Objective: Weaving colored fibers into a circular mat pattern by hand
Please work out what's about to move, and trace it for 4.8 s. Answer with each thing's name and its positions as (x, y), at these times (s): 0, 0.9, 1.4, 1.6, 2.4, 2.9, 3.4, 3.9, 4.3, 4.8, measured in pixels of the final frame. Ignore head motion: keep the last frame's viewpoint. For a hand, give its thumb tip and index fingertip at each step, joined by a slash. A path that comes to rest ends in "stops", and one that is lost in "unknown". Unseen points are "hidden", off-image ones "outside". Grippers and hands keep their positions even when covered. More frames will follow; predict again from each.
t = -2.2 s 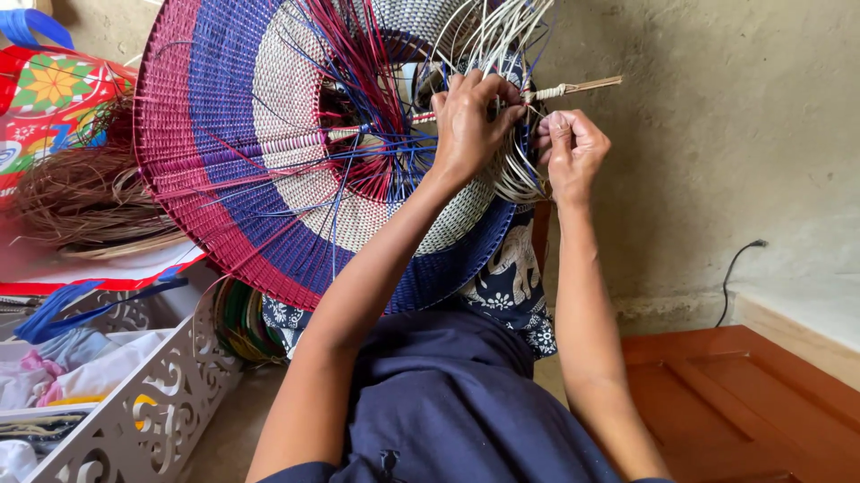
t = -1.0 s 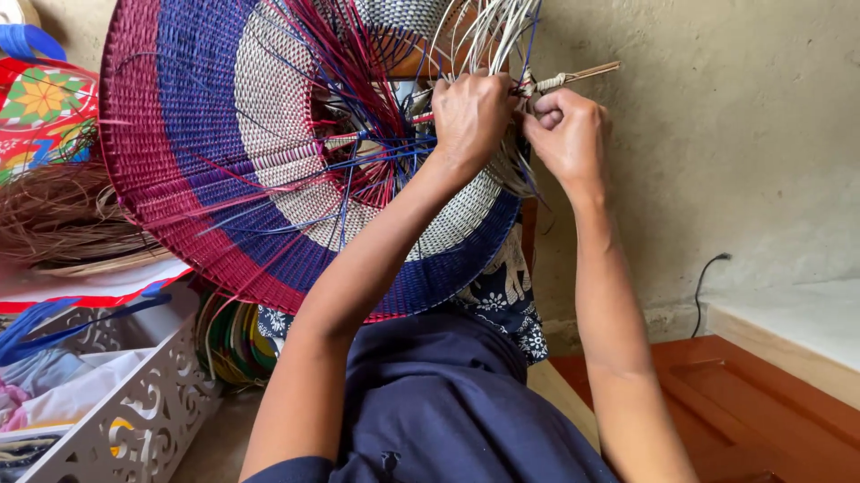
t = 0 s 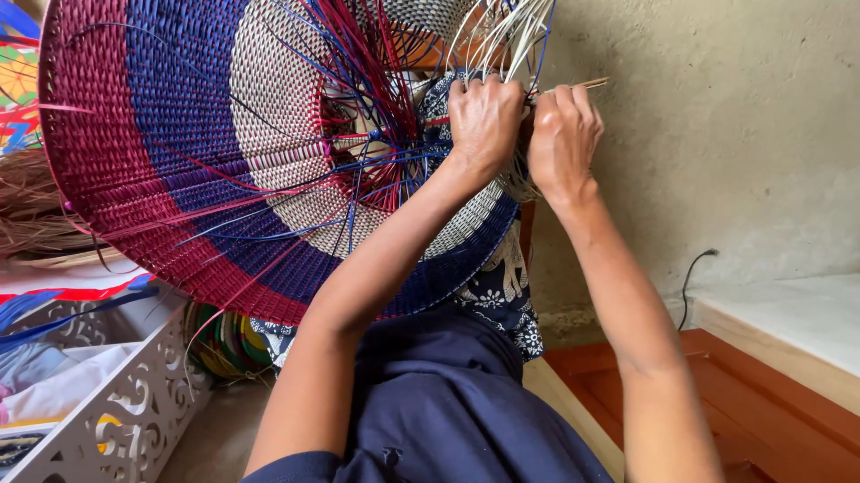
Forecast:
round red, blue and cream woven mat: (329, 134) (357, 130) (360, 128) (359, 130) (354, 134) stops
left hand: (509, 104)/(504, 104) (520, 121)/(511, 115) (516, 124)/(518, 106) (518, 125)/(520, 114) (519, 124)/(511, 117) (518, 120)/(507, 119) (518, 120)/(508, 119) (518, 119)/(507, 120) (514, 120)/(509, 118) (528, 106)/(515, 111)
right hand: (543, 104)/(542, 111) (546, 127)/(543, 125) (563, 142)/(559, 142) (573, 137)/(567, 135) (536, 139)/(534, 130) (536, 136)/(532, 138) (533, 131)/(531, 131) (535, 138)/(527, 133) (538, 132)/(535, 129) (536, 126)/(535, 123)

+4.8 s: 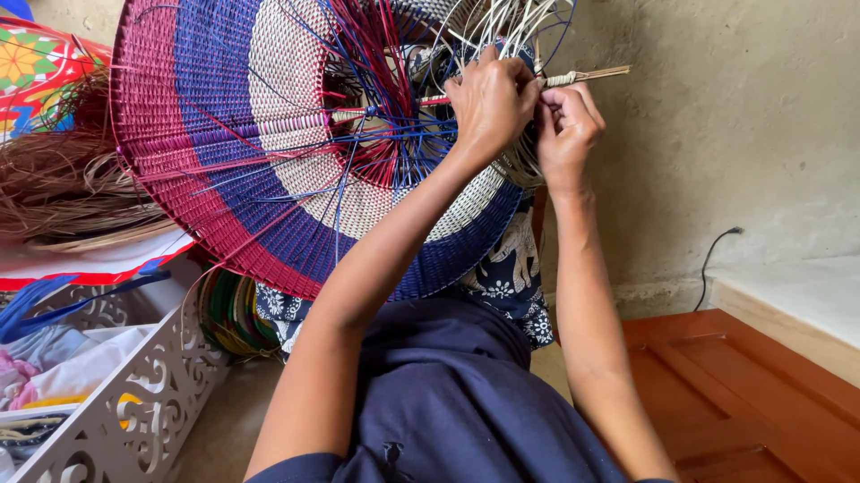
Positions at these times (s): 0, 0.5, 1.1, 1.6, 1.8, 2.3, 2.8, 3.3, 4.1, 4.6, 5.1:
round red, blue and cream woven mat: (347, 114) (353, 121) (356, 122) (356, 122) (357, 121) (352, 118) (345, 106) (345, 99) (351, 87) stops
left hand: (534, 83)/(520, 87) (538, 81)/(529, 77) (525, 97)/(525, 92) (526, 94)/(524, 89) (526, 93)/(529, 89) (519, 124)/(534, 79) (533, 220)/(553, 179) (540, 134)/(547, 122) (550, 87)/(531, 71) (548, 68)/(524, 73) (542, 90)/(526, 72)
right hand: (542, 104)/(541, 100) (554, 82)/(550, 80) (595, 66)/(597, 74) (609, 63)/(610, 66) (596, 54)/(600, 59) (548, 178)/(539, 180) (563, 111)/(552, 92) (618, 36)/(615, 37) (528, 129)/(536, 117) (539, 114)/(533, 117) (541, 97)/(529, 95)

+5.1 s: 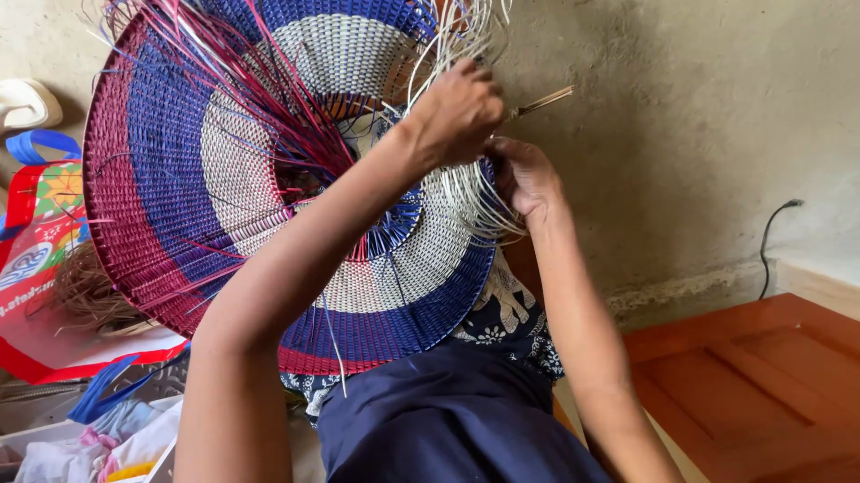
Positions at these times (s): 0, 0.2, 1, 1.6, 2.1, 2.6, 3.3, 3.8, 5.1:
round red, blue and cream woven mat: (306, 174) (312, 169) (309, 177) (306, 180) (300, 180) (300, 187) (313, 171) (311, 157) (325, 171)
left hand: (495, 137)/(473, 125) (484, 122)/(480, 107) (496, 127)/(498, 75) (423, 186)/(410, 178) (413, 192)/(407, 185) (418, 194)/(407, 186) (415, 197)/(414, 195) (412, 190)/(408, 190) (415, 181)/(412, 177)
right hand: (492, 146)/(484, 143) (522, 135)/(509, 133) (690, 101)/(695, 96) (516, 166)/(511, 156) (500, 161)/(502, 152) (496, 166)/(497, 159) (503, 188)/(500, 175) (498, 190)/(497, 183) (505, 186)/(498, 195)

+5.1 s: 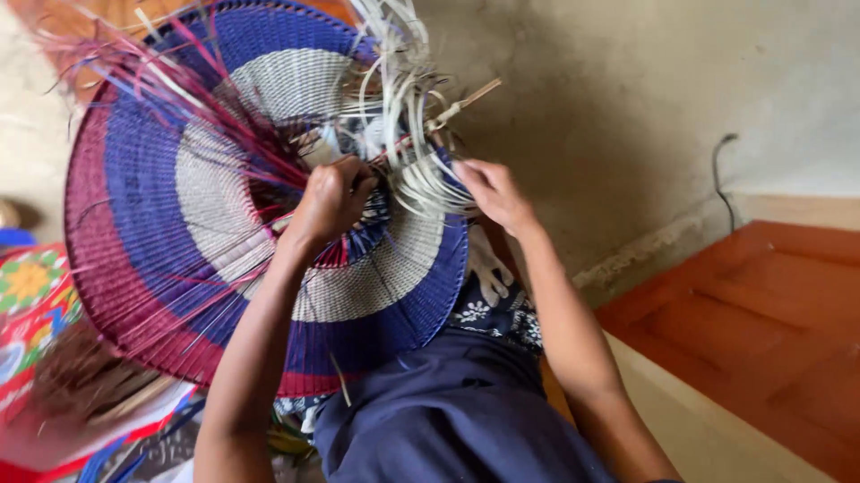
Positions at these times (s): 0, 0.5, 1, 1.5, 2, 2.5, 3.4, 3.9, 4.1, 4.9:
round red, blue and cream woven mat: (282, 195) (273, 204) (277, 207) (270, 203) (269, 201) (266, 196) stops
left hand: (370, 186)/(366, 182) (367, 186)/(363, 184) (366, 191)/(362, 188) (365, 180)/(361, 179) (415, 155)/(436, 130) (421, 155)/(411, 150) (409, 159)/(408, 157) (409, 153)/(401, 141) (404, 158)/(399, 107) (409, 156)/(401, 127)
right hand: (459, 173)/(455, 183) (527, 284)/(534, 280) (470, 177)/(464, 178) (530, 248)/(520, 227) (444, 141)/(433, 140) (444, 138)/(440, 131) (362, 211)/(367, 207) (433, 175)/(431, 157) (434, 175)/(432, 160) (427, 155)/(424, 155)

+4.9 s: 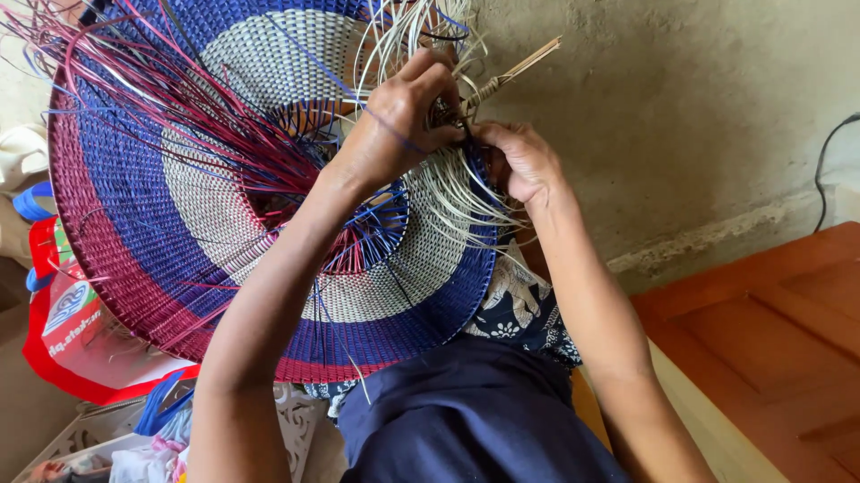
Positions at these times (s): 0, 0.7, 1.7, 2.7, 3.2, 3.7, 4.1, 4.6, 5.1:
left hand: (453, 141)/(446, 108) (457, 135)/(448, 122) (457, 132)/(454, 114) (458, 136)/(446, 115) (461, 129)/(454, 111) (470, 129)/(459, 121) (456, 111)/(454, 107) (455, 125)/(449, 110) (465, 133)/(456, 109)
right hand: (476, 133)/(473, 131) (478, 129)/(473, 127) (334, 281)/(317, 262) (503, 116)/(499, 122) (612, 137)/(617, 134) (722, 272)/(717, 127) (424, 183)/(419, 165) (491, 131)/(480, 119) (663, 51)/(657, 59)

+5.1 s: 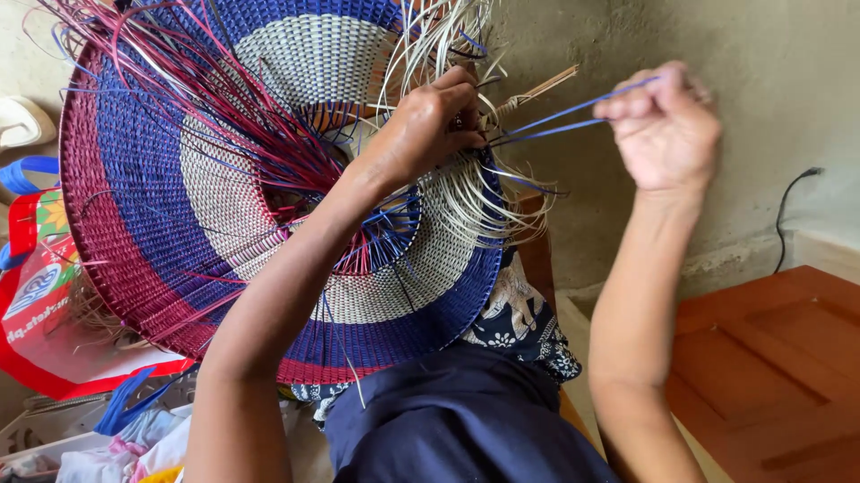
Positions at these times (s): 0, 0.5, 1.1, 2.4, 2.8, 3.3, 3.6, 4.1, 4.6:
round red, blue and cream woven mat: (298, 177) (291, 178) (292, 196) (328, 183) (328, 182) (334, 184) (335, 187) stops
left hand: (474, 143)/(469, 120) (499, 125)/(491, 105) (431, 167)/(422, 167) (425, 178)/(416, 188) (424, 179)/(416, 189) (418, 168)/(416, 174) (420, 161)/(419, 164) (432, 172)/(428, 170) (420, 164)/(416, 170)
right hand: (661, 85)/(656, 91) (807, 357)/(793, 330) (515, 150)/(523, 120) (553, 92)/(544, 93) (532, 100)/(532, 103) (554, 96)/(556, 80) (536, 106)/(540, 82) (529, 103)/(528, 76) (528, 105)/(524, 80)

